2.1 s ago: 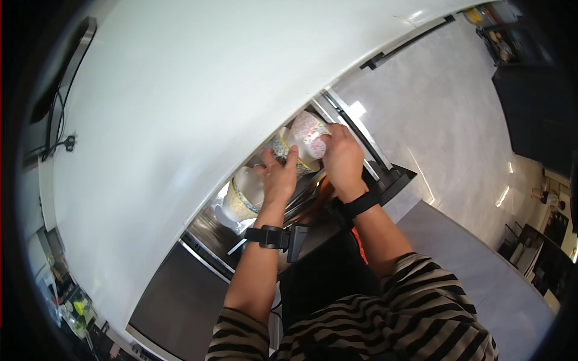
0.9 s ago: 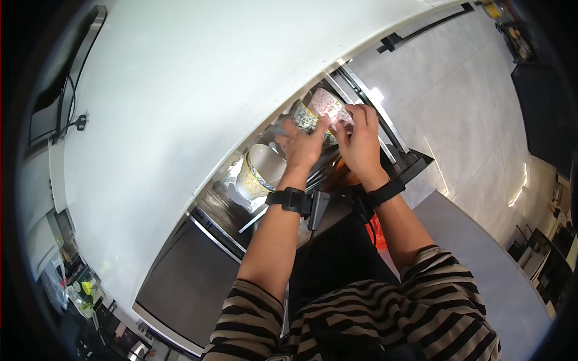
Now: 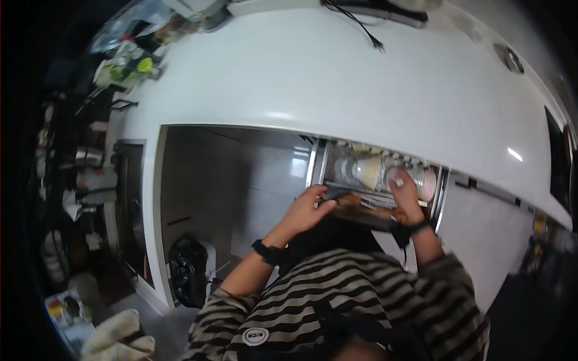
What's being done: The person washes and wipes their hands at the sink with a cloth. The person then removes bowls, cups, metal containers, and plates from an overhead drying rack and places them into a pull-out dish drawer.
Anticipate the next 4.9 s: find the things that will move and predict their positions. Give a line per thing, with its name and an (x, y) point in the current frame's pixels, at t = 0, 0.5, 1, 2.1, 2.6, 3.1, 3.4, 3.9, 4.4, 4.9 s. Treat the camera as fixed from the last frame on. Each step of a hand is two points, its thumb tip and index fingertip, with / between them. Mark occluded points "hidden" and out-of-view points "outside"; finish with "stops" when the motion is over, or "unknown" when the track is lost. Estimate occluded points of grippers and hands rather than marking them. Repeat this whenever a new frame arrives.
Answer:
yellow bowl with blue rim: (368, 171) (372, 169) (387, 172) (407, 176) hidden hidden hidden hidden hidden hidden
shiny steel bowl: hidden hidden hidden hidden hidden (36, 186) (36, 186) (36, 186) (40, 173) (43, 171)
left hand: (334, 205)/(325, 192) (292, 206)/(289, 197) (318, 204)/(314, 193) (343, 208)/(337, 194) (315, 203)/(306, 190) (143, 225)/(145, 215) (100, 241)/(99, 231) (38, 225)/(38, 222) (35, 190)/(37, 199) (38, 184)/(41, 195)
right hand: (390, 181)/(396, 175) (372, 175)/(377, 176) (389, 179)/(391, 180) (409, 182)/(416, 171) (401, 192)/(404, 166) (247, 193)/(257, 179) (87, 223)/(81, 213) unknown

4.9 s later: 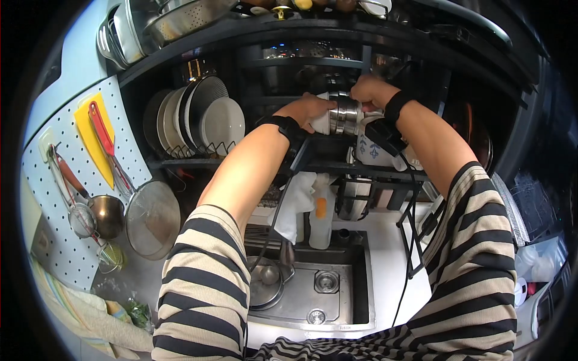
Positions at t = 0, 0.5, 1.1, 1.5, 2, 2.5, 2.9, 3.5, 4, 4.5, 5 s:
white flared bowl: hidden hidden hidden hidden (297, 243) outside hidden hidden hidden hidden hidden
shiny steel bowl: (355, 116) (348, 116) (344, 111) (335, 93) (289, 258) hidden hidden hidden hidden hidden hidden
brushed steel bowl: (341, 116) (336, 114) (333, 110) (317, 93) hidden hidden hidden hidden hidden hidden hidden
small white bowl: (321, 116) (320, 116) (316, 103) (296, 94) hidden hidden hidden hidden hidden hidden hidden
left hand: (338, 105)/(312, 102) (334, 108)/(314, 101) (326, 97)/(308, 80) (307, 86)/(282, 86) (215, 278)/(272, 247) unknown
right hand: (354, 94)/(356, 99) (336, 100)/(337, 99) (339, 83)/(339, 84) (319, 81)/(322, 78) (286, 330)/(282, 329) outside unknown

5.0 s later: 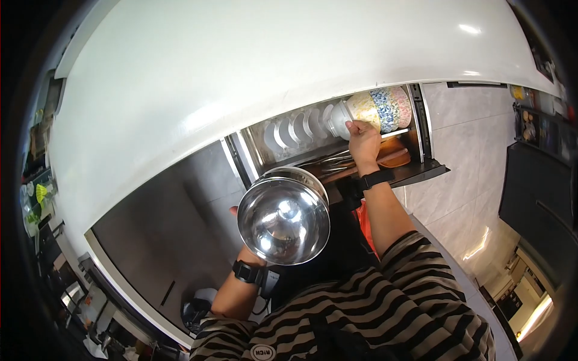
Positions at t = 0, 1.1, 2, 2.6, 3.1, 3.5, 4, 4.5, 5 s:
white flared bowl: (342, 119) (327, 119) (327, 119) (327, 119) (327, 119) (327, 119) (327, 119) (327, 119) hidden
shiny steel bowl: hidden (283, 174) (329, 131) (348, 115) (340, 116) (348, 116) (345, 113) (337, 116) (335, 120)
brushed steel bowl: hidden hidden (284, 165) (286, 170) (288, 174) (291, 172) (296, 170) (289, 173) (282, 177)
right hand: (349, 123)/(352, 124) (319, 191)/(319, 162) (357, 150)/(357, 150) (352, 122)/(355, 126) (341, 125)/(359, 124) (351, 127)/(367, 128) (345, 134)/(346, 105) (346, 132)/(330, 106) (346, 137)/(325, 109)

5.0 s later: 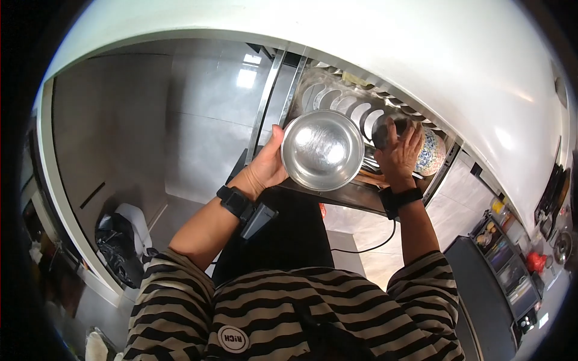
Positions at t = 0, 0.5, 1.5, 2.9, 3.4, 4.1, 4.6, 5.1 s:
shiny steel bowl: (390, 132) (386, 130) (389, 125) (414, 138) stops
brushed steel bowl: (322, 150) (317, 145) (318, 144) (384, 130) (392, 129) (398, 134) (399, 134) (390, 131)
left hand: (274, 123)/(315, 128) (265, 123)/(308, 118) (268, 121)/(307, 115) (386, 112)/(360, 99) (391, 122)/(361, 106) (391, 122)/(363, 104) (388, 123)/(365, 102) (378, 119)/(355, 99)
right hand: (383, 151)/(389, 116) (378, 149)/(380, 116) (375, 132)/(380, 115) (383, 140)/(380, 137) (388, 148)/(406, 132) (393, 152)/(418, 140) (395, 157)/(414, 142) (394, 156)/(412, 142)

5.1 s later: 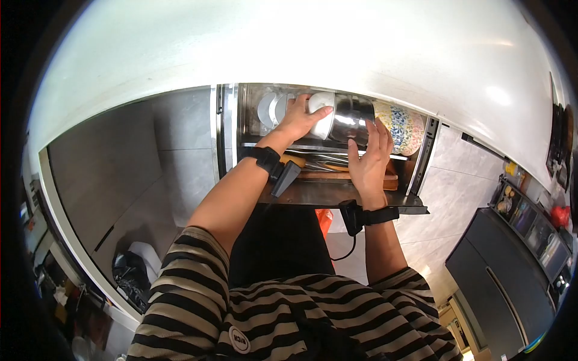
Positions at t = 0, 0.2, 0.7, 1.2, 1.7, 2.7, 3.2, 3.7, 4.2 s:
small white bowl: (322, 116) (325, 116) (319, 120) (277, 207) hidden hidden hidden hidden hidden
left hand: (331, 110)/(308, 97) (337, 113)/(312, 97) (320, 109)/(300, 100) (147, 235)/(158, 218) (71, 312)/(70, 300) unknown
right hand: (355, 143)/(370, 123) (355, 143)/(369, 122) (359, 156)/(372, 132) (300, 245)/(292, 216) (75, 329)/(68, 323) unknown

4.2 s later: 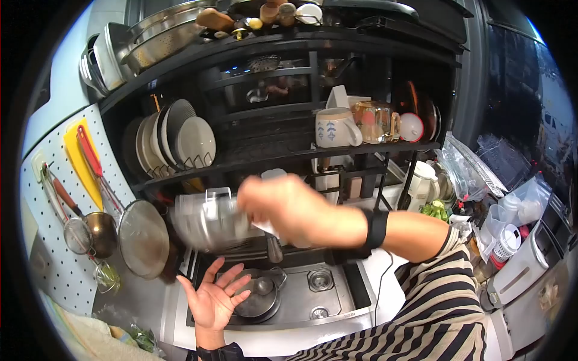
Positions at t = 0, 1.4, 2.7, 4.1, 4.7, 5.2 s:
small two-handled steel pot: (212, 221) (226, 311) (414, 299) stops
white mug with blue flowers: (334, 128) (334, 128) (334, 127) (267, 170) (283, 191) (364, 323)
left hand: (180, 274)/(224, 263) (204, 315)/(217, 308) (371, 131)/(364, 129) (246, 203)/(256, 217) (257, 229)/(267, 244) outside/(342, 358)
right hand: (259, 207)/(253, 205) (217, 297)/(207, 283) (418, 316)/(419, 316) (391, 94)/(400, 105) (402, 117)/(407, 121) (352, 360)/(352, 358)

